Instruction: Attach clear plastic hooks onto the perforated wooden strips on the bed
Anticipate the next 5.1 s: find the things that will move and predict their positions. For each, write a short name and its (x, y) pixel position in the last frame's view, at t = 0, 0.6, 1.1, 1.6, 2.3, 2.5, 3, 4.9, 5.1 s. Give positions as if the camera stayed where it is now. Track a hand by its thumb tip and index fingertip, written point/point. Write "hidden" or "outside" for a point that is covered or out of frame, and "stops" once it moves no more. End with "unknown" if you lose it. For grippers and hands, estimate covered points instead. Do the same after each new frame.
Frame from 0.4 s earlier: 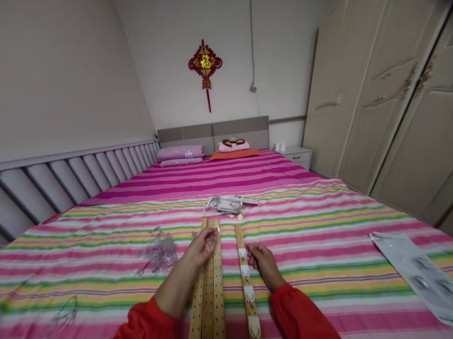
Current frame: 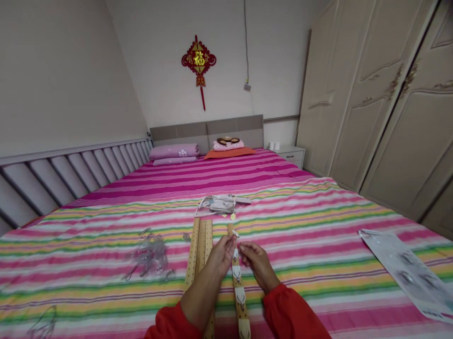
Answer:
white adhesive hook: (234, 234) (244, 239) (242, 239) (243, 239) (242, 239) (239, 238) (233, 239) (235, 259) (238, 275)
left hand: (232, 235)/(232, 236) (241, 238)/(243, 245) (237, 239)/(240, 241) (237, 239)/(239, 240) (244, 237)/(239, 240) (242, 236)/(237, 238) (234, 235)/(230, 236) (233, 255)/(233, 257) (233, 266)/(234, 266)
right hand: (241, 247)/(241, 244) (248, 241)/(247, 241) (247, 240)/(245, 240) (247, 243)/(244, 232) (246, 240)/(244, 244) (243, 240)/(242, 244) (235, 234)/(238, 241) (234, 252)/(237, 263) (236, 265)/(239, 276)

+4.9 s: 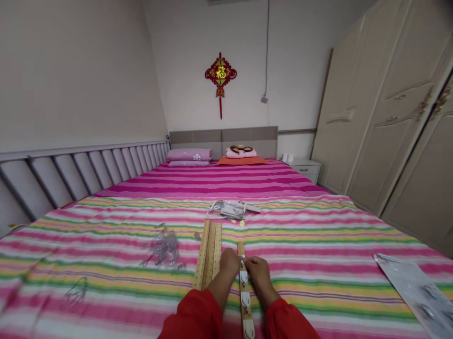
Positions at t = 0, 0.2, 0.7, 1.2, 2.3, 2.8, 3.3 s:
white adhesive hook: (242, 262) (244, 276) (244, 271) stops
clear plastic hook: hidden hidden hidden hidden (230, 285) (239, 288) (242, 279)
left hand: (240, 259)/(240, 261) (239, 269)/(240, 270) (188, 261)/(192, 257) (180, 263)/(176, 271) (228, 291)/(227, 286) (235, 298)/(240, 291) (239, 275)/(237, 272)
right hand: (241, 255)/(243, 266) (243, 267)/(245, 279) (249, 264)/(253, 284) (251, 265)/(252, 284) (247, 285)/(244, 303) (241, 300)/(243, 305) (248, 282)/(247, 294)

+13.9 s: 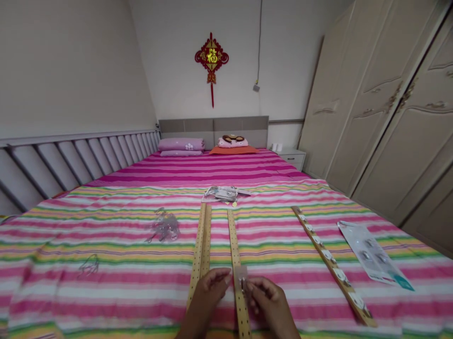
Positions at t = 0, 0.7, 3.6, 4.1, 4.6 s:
clear plastic hook: (241, 278) (244, 321) hidden hidden (247, 330)
clear plastic hook: hidden hidden (168, 237) (167, 238) (202, 273)
left hand: (233, 275)/(231, 271) (242, 307)/(236, 310) (174, 240)/(174, 243) (173, 239)/(173, 242) (193, 292)/(202, 285)
right hand: (247, 281)/(245, 286) (249, 313)/(252, 320) unknown

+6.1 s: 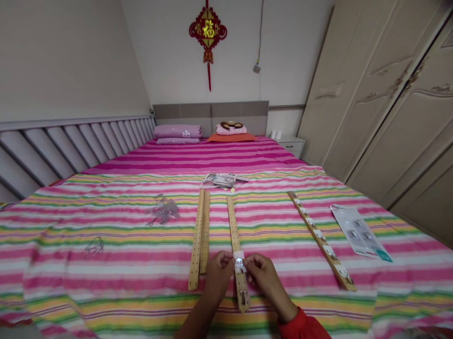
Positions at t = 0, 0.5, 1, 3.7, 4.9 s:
clear plastic hook: hidden hidden hidden (194, 229) (240, 257)
left hand: (236, 259)/(235, 259) (233, 260)/(235, 259) (233, 259)/(234, 260) (194, 234)/(192, 242) (227, 249)/(228, 253)

